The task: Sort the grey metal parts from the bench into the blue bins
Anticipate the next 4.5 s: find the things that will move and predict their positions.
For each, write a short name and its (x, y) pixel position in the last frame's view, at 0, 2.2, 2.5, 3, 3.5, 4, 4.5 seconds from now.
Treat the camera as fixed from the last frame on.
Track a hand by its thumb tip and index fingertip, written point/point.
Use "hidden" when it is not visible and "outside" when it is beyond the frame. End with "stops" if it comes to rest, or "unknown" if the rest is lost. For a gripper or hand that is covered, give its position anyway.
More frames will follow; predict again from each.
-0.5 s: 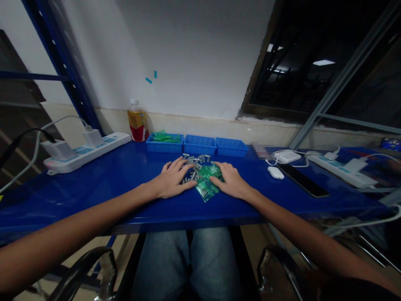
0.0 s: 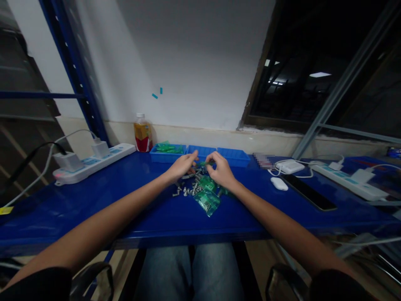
green plastic bag: (209, 203) (209, 203) (209, 203) (206, 201) (196, 161) (188, 155) (193, 153)
right hand: (209, 167)/(206, 163) (222, 180)/(219, 180) (213, 190)/(213, 185) (206, 202)/(206, 188) (200, 163)/(202, 163) (194, 152)/(191, 159) (197, 158)/(196, 162)

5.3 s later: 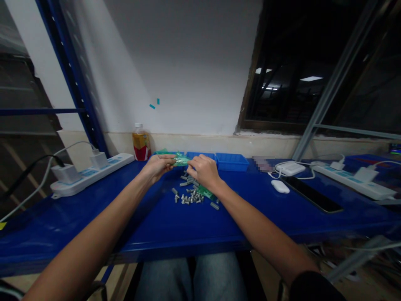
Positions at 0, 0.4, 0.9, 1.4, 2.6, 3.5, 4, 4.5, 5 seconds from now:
green plastic bag: (181, 160) (180, 154) (186, 165) (173, 147) hidden hidden hidden hidden hidden
green plastic bag: (206, 191) (206, 191) (206, 191) (206, 191) (209, 192) (194, 176) (189, 170) stops
right hand: (192, 165)/(190, 167) (193, 155)/(189, 163) (196, 167)/(185, 161) (201, 159)/(196, 154) (200, 189)/(196, 177) (193, 183)/(186, 161) (190, 180)/(189, 162) stops

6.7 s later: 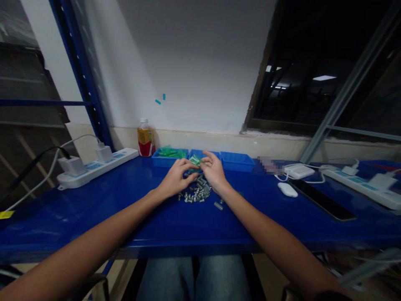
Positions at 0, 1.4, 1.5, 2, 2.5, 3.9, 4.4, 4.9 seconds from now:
green plastic bag: (195, 161) (166, 137) (167, 147) hidden hidden hidden hidden hidden
small grey metal part: hidden hidden hidden hidden (190, 170) (194, 168) (221, 157) hidden
left hand: (198, 173)/(199, 170) (163, 138)/(165, 135) (163, 144)/(166, 142) (170, 150)/(174, 145) (185, 175)/(193, 173) (191, 167)/(190, 173) (185, 177)/(184, 176) (187, 172)/(190, 169)
right hand: (201, 164)/(199, 154) (195, 168)/(191, 163) (194, 169)/(192, 164) (216, 171)/(214, 169) (211, 177)/(209, 177) (197, 169)/(197, 170) (222, 159)/(221, 159) (219, 163)/(218, 161)

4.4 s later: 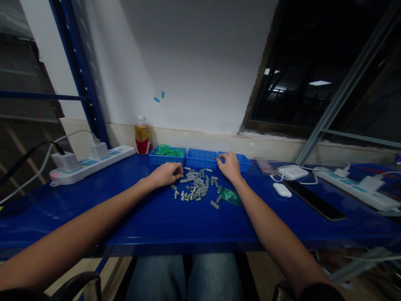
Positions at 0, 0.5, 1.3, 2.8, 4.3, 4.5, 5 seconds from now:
left hand: (182, 176)/(181, 175) (184, 171)/(187, 169) (189, 165)/(190, 162) (194, 177)/(198, 173) (188, 166)/(186, 164) (189, 168)/(188, 165) (189, 172)/(189, 169)
right hand: (219, 159)/(218, 159) (216, 163)/(215, 161) (190, 171)/(189, 170) (207, 164)/(208, 166) (191, 170)/(189, 168) (192, 169)/(190, 169) (193, 171)/(189, 173)

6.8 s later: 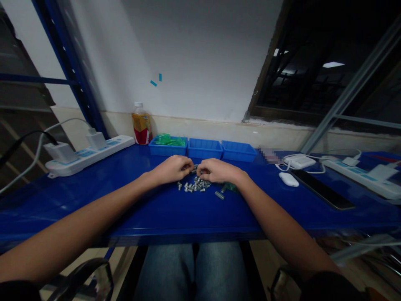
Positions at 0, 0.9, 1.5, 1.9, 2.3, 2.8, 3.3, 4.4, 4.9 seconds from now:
left hand: (191, 170)/(193, 172) (187, 175)/(192, 175) (189, 157)/(191, 153) (192, 159)/(193, 159) (192, 156)/(188, 165) (193, 159)/(188, 168) (191, 157)/(187, 168) (190, 154)/(184, 165) (184, 174)/(181, 172)
right hand: (203, 177)/(198, 179) (205, 153)/(206, 153) (192, 158)/(194, 160) (194, 154)/(197, 163) (193, 158)/(195, 165) (193, 158)/(196, 168) (193, 160)/(194, 166) (207, 148)/(207, 150) (219, 144)/(221, 147)

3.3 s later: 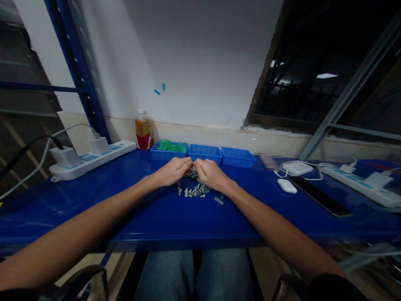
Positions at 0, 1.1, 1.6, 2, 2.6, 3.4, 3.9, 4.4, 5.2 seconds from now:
small grey metal part: hidden hidden (187, 176) (187, 164) (194, 160) (231, 151) (232, 152) (220, 146) (202, 147)
left hand: (192, 162)/(188, 173) (191, 160)/(184, 170) (185, 179)/(182, 177) (185, 163)/(182, 169) (192, 164)/(193, 162) (187, 173)/(185, 171) (187, 173)/(184, 173) (190, 167)/(191, 170) (189, 167)/(192, 171)
right hand: (194, 165)/(194, 171) (207, 153)/(207, 156) (218, 150)/(221, 153) (209, 156)/(212, 152) (194, 163)/(195, 166) (230, 151)/(231, 152) (231, 152)/(230, 151) (222, 147)/(221, 145) (206, 148)/(205, 144)

